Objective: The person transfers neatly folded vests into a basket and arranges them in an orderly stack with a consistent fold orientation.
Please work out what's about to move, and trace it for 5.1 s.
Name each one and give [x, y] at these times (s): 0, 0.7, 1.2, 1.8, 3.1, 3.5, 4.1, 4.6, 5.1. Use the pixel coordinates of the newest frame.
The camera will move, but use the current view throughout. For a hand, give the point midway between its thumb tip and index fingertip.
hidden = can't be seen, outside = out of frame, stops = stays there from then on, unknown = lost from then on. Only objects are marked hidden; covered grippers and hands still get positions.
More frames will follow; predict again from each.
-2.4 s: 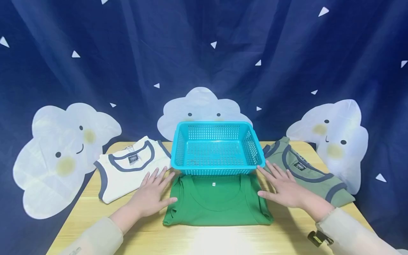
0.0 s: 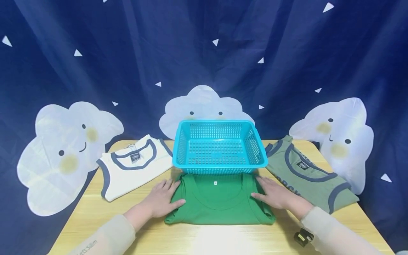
right hand: [254, 186] [255, 188] [256, 194] [252, 194] [245, 195] [244, 194] stops

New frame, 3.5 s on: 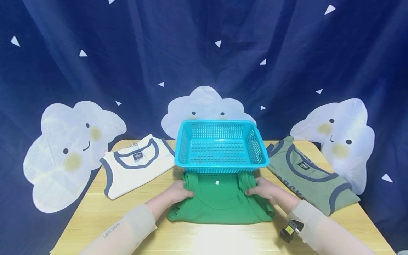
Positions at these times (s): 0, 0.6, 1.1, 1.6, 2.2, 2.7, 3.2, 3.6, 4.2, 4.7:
bright green folded vest: [221, 198] [220, 197] [220, 197] [220, 197] [220, 197] [221, 195] [220, 194] [221, 193] [222, 190] [222, 187]
left hand: [191, 195] [189, 194] [191, 193] [191, 193] [193, 192] [191, 188] [190, 186] [191, 183] [190, 179] [190, 177]
right hand: [245, 193] [245, 193] [244, 193] [244, 192] [245, 191] [247, 190] [249, 188] [251, 185] [253, 180] [255, 177]

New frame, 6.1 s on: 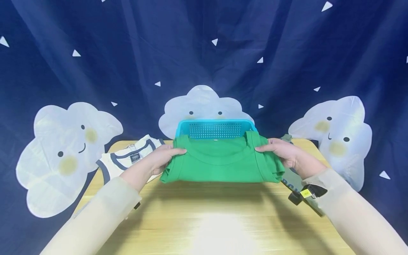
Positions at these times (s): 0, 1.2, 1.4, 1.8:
bright green folded vest: [221, 159] [222, 141] [221, 140] [218, 142]
left hand: [186, 153] [191, 132] [191, 131] [186, 130]
right hand: [254, 152] [247, 131] [246, 129] [243, 130]

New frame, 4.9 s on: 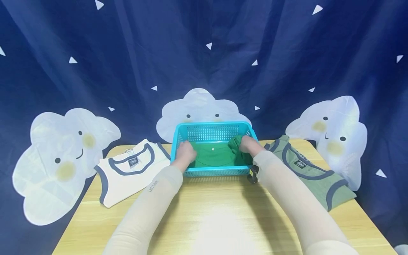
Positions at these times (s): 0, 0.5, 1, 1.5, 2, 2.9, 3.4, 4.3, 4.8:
left hand: [190, 148] [191, 148] [191, 146] [192, 147] [191, 147] [187, 149] [171, 150] [136, 164] [121, 168]
right hand: [240, 145] [244, 145] [244, 144] [244, 144] [240, 142] [227, 145] [209, 149] [173, 163] [154, 171]

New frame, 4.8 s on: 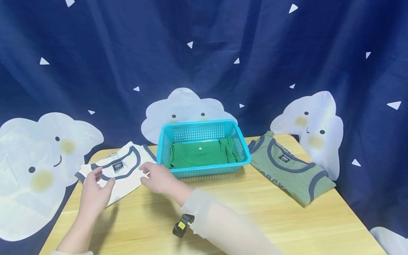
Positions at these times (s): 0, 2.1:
left hand: [103, 174] [90, 194]
right hand: [138, 174] [148, 173]

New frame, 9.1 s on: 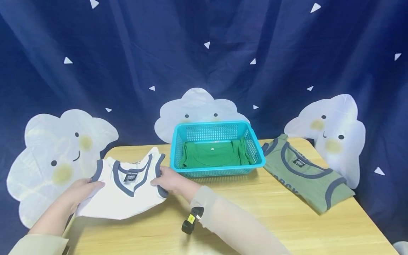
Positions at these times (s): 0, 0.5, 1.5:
white vest with navy trim: [126, 191] [135, 183] [166, 168]
left hand: [94, 182] [105, 176] [139, 159]
right hand: [148, 181] [160, 172] [191, 159]

